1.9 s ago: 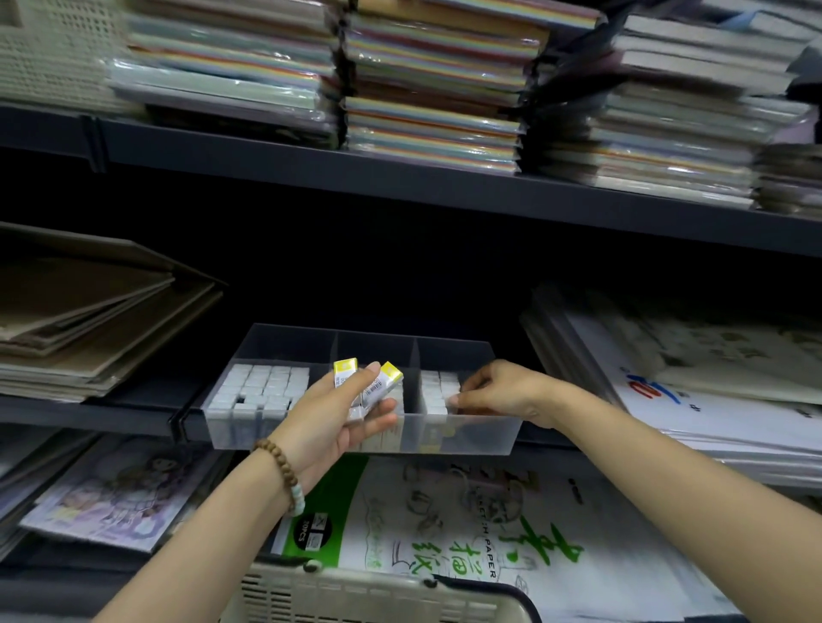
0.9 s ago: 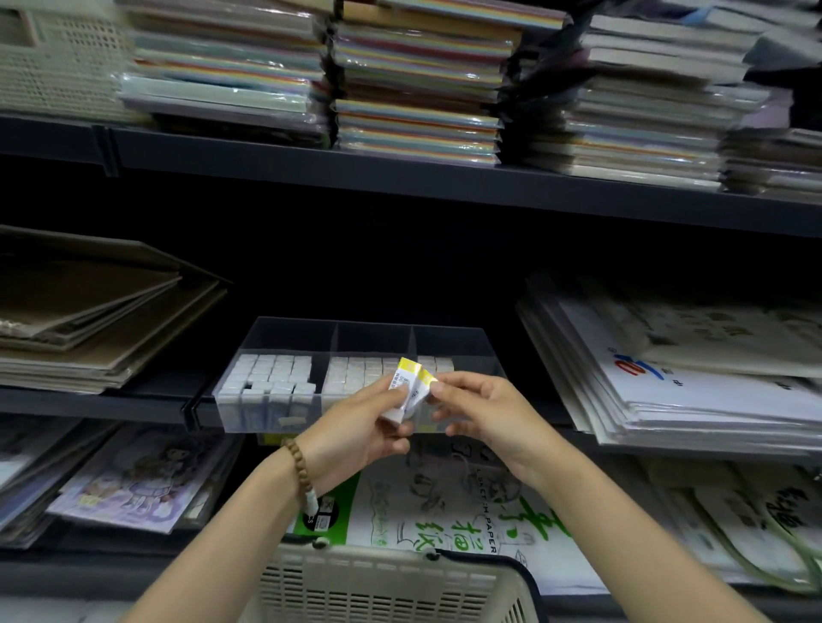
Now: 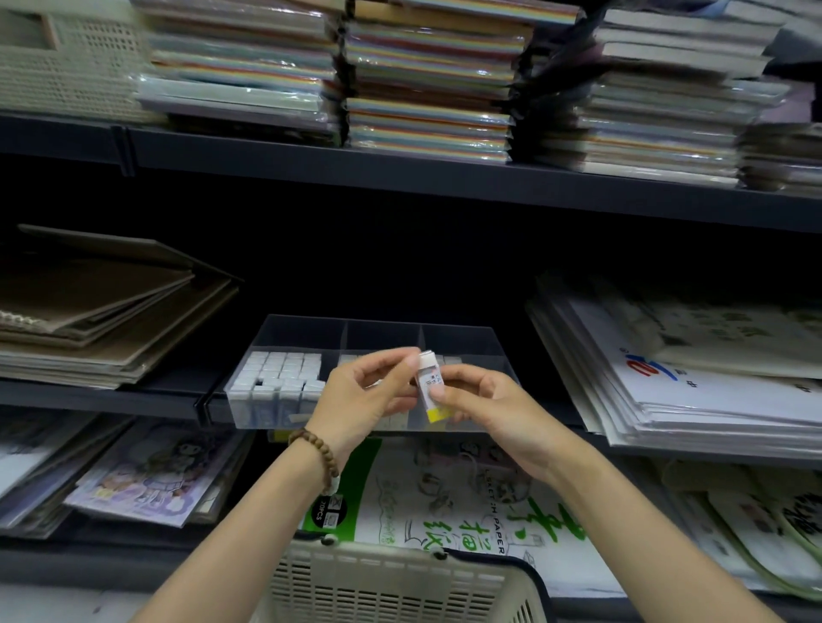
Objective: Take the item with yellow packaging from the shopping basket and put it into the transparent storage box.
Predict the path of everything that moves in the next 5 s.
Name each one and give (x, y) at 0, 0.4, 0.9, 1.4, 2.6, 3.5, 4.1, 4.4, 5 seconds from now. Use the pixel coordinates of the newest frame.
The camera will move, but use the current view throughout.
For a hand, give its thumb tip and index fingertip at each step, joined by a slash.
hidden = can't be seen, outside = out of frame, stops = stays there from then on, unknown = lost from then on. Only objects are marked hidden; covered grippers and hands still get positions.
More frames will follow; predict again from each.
pair of white and yellow erasers: (433, 388) (473, 357) (460, 389) (457, 407) hidden hidden hidden hidden hidden
left hand: (418, 362)/(423, 350) (416, 393)/(421, 367) (417, 402)/(419, 375) (418, 405)/(419, 375) outside outside outside outside outside
right hand: (427, 384)/(415, 375) (473, 356)/(468, 349) (459, 381)/(460, 374) (443, 380)/(458, 386) outside outside outside outside outside

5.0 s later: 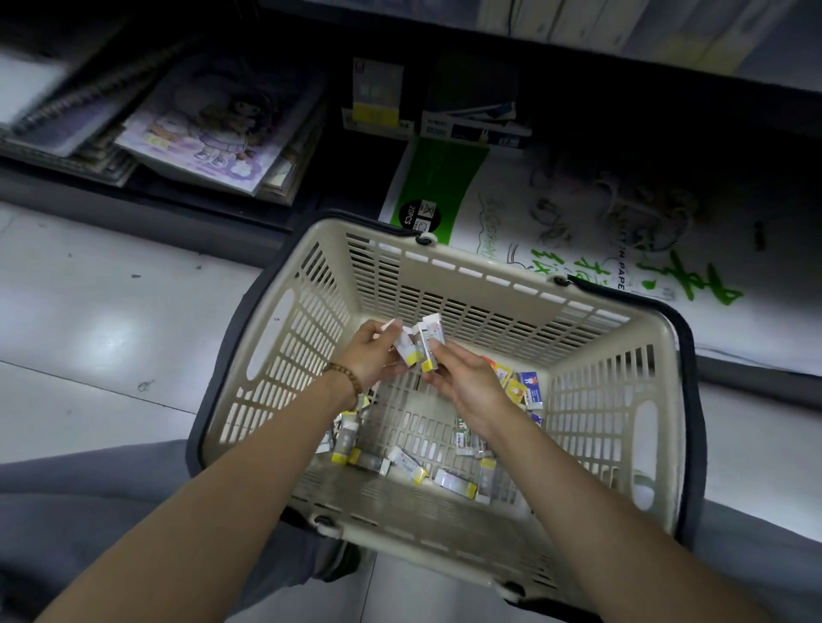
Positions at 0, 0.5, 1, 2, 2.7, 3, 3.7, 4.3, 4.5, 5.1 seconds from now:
bunch of white and yellow erasers: (405, 344) (382, 370) (376, 350) (386, 369) (371, 372) (367, 371) (382, 342) (507, 192) (537, 161) (579, 125)
white and yellow eraser: (441, 347) (441, 347) (441, 347) (441, 347) (442, 345) (439, 353) (465, 329) (712, 159) (698, 154) (735, 119)
white and yellow eraser: hidden hidden hidden hidden hidden hidden (392, 362) (549, 246) (583, 216) (618, 194)
left hand: (399, 322)/(395, 337) (396, 344)/(397, 359) (391, 335)/(387, 340) (408, 353)/(404, 371) (389, 350)/(391, 358) (385, 354)/(390, 361) (409, 329)/(410, 337) (613, 164)/(565, 197) (658, 117)/(610, 163) (770, 62)/(650, 148)
right hand: (428, 342)/(417, 338) (438, 344)/(423, 345) (408, 337)/(413, 348) (399, 367)/(399, 373) (417, 352)/(413, 358) (430, 365)/(437, 345) (450, 347)/(461, 325) (700, 123)/(625, 141) (689, 117)/(629, 134) (746, 74)/(650, 111)

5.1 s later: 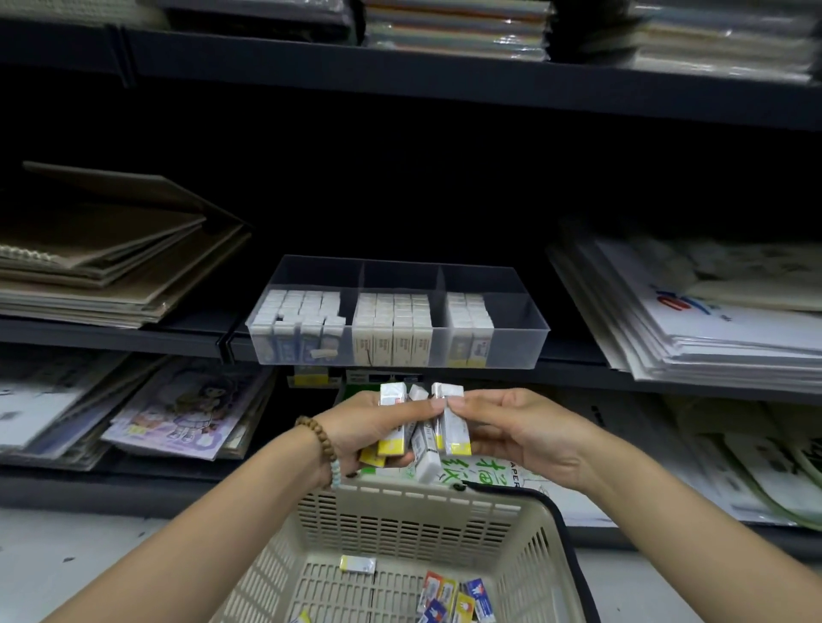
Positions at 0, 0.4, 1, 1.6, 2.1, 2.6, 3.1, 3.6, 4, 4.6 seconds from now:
bunch of white and yellow erasers: (398, 424) (392, 365) (403, 362) (392, 357) (402, 365) (409, 386) (405, 387) (395, 357) (388, 359) (408, 352)
white and yellow eraser: (453, 420) (509, 295) (492, 303) (485, 304) (486, 296) (486, 296) (486, 296) hidden hidden hidden
white and yellow eraser: (425, 453) (422, 367) (434, 365) (420, 355) (441, 352) (458, 363) (456, 365) (511, 293) (492, 312) (490, 313)
left hand: (450, 404)/(444, 420) (429, 329)/(425, 347) (438, 326)/(435, 343) (423, 324)/(422, 338) (423, 323)/(433, 337) (453, 335)/(460, 361) (461, 353)/(462, 361) (429, 307)/(439, 325) (420, 310)/(427, 322) (413, 309)/(431, 320)
right hand: (448, 405)/(431, 410) (518, 290)/(505, 284) (487, 314)/(496, 303) (483, 290)/(487, 296) (441, 351)/(444, 357) (469, 333)/(457, 335) (470, 340)/(465, 343) (527, 272)/(516, 278) (493, 308)/(497, 299) (493, 289)/(499, 288)

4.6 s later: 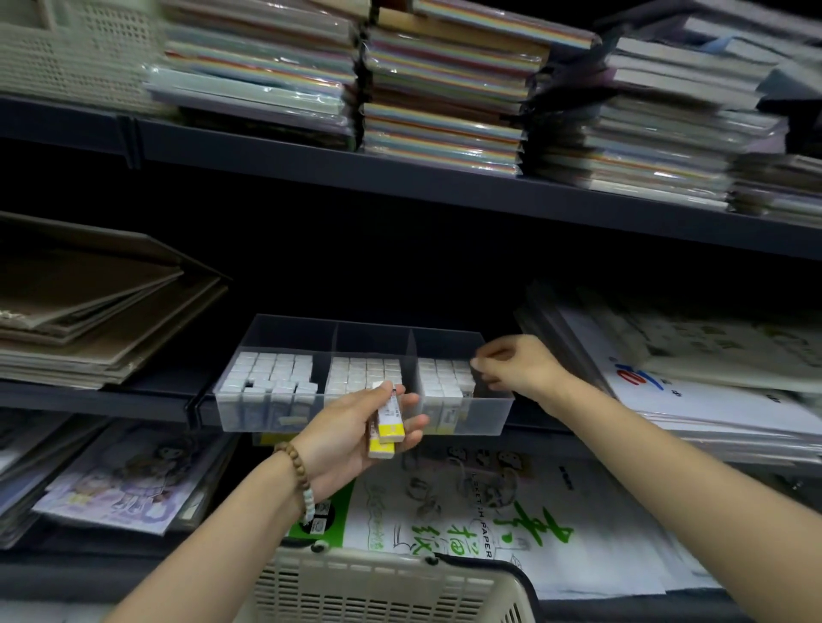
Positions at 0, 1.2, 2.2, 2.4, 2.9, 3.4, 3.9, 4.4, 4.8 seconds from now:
bunch of white and yellow erasers: (387, 421) (418, 412) (472, 372) (477, 384) (468, 406) (465, 407) (466, 407) hidden hidden
left hand: (395, 383)/(411, 392) (434, 422)/(427, 409) (436, 401)/(439, 374) (435, 402)/(438, 375) (435, 405)/(437, 376) (434, 408)/(435, 375) (318, 602)/(328, 582) outside outside
right hand: (469, 360)/(475, 357) (445, 402)/(432, 406) (481, 358)/(475, 351) (479, 373)/(475, 363) (470, 384)/(470, 389) (464, 376)/(460, 380) (420, 607)/(411, 593) outside outside

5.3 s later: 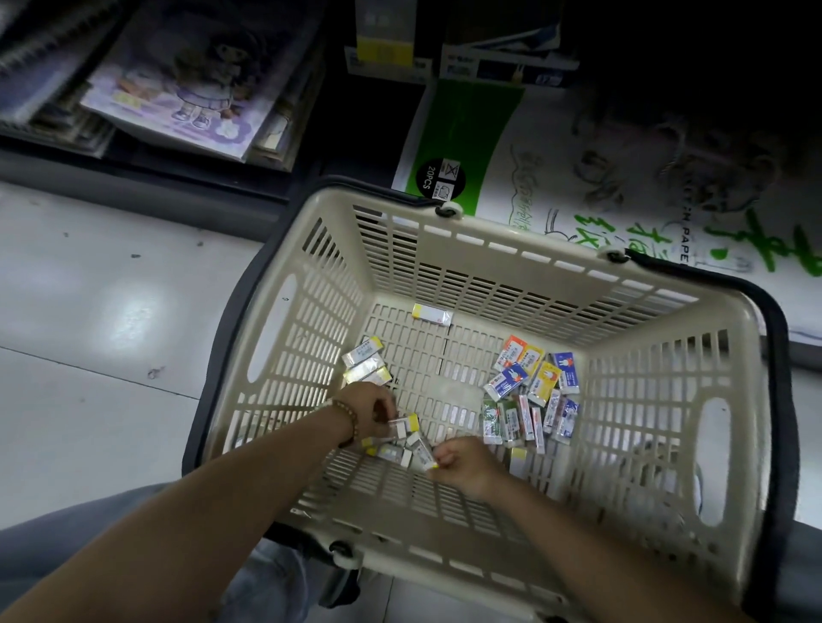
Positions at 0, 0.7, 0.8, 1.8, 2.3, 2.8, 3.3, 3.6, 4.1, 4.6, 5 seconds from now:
bunch of white and yellow erasers: (405, 428) (430, 405) (432, 403) (345, 359) (356, 351) (171, 314) (168, 323) (273, 342) (226, 341) (164, 305) (163, 305)
left hand: (395, 423)/(395, 409) (422, 395)/(419, 388) (429, 389)/(427, 389) (362, 335)/(363, 346) (386, 321)/(392, 350) (192, 279)/(216, 296) (180, 278)/(220, 296) (253, 274)/(327, 311) (255, 312)/(287, 322) (190, 278)/(210, 287) (185, 273)/(219, 280)
right hand: (428, 474)/(430, 468) (447, 401)/(447, 394) (450, 393)/(451, 387) (394, 443)/(402, 432) (409, 361)/(396, 360) (337, 415)/(341, 389) (346, 416)/(357, 398) (356, 306)/(346, 295) (372, 313)/(357, 314) (345, 406)/(353, 399) (316, 420)/(326, 412)

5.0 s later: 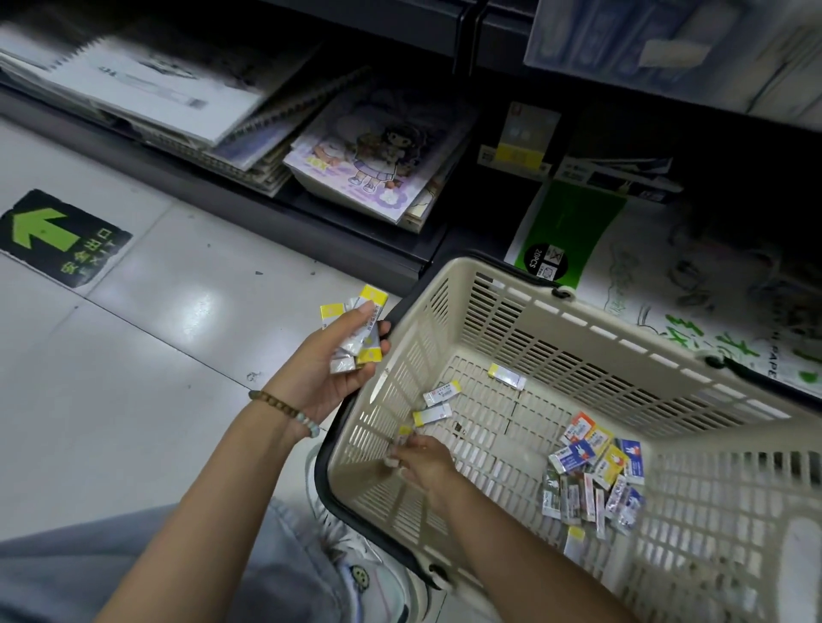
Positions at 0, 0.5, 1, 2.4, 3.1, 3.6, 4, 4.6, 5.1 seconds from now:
bunch of white and yellow erasers: (356, 330) (558, 322) outside outside outside outside outside outside outside
white and yellow eraser: (398, 444) (643, 416) outside outside outside hidden outside outside outside
left hand: (373, 309)/(386, 317) (618, 322)/(599, 315) outside unknown
right hand: (390, 451)/(397, 446) (649, 420)/(653, 402) outside outside outside unknown

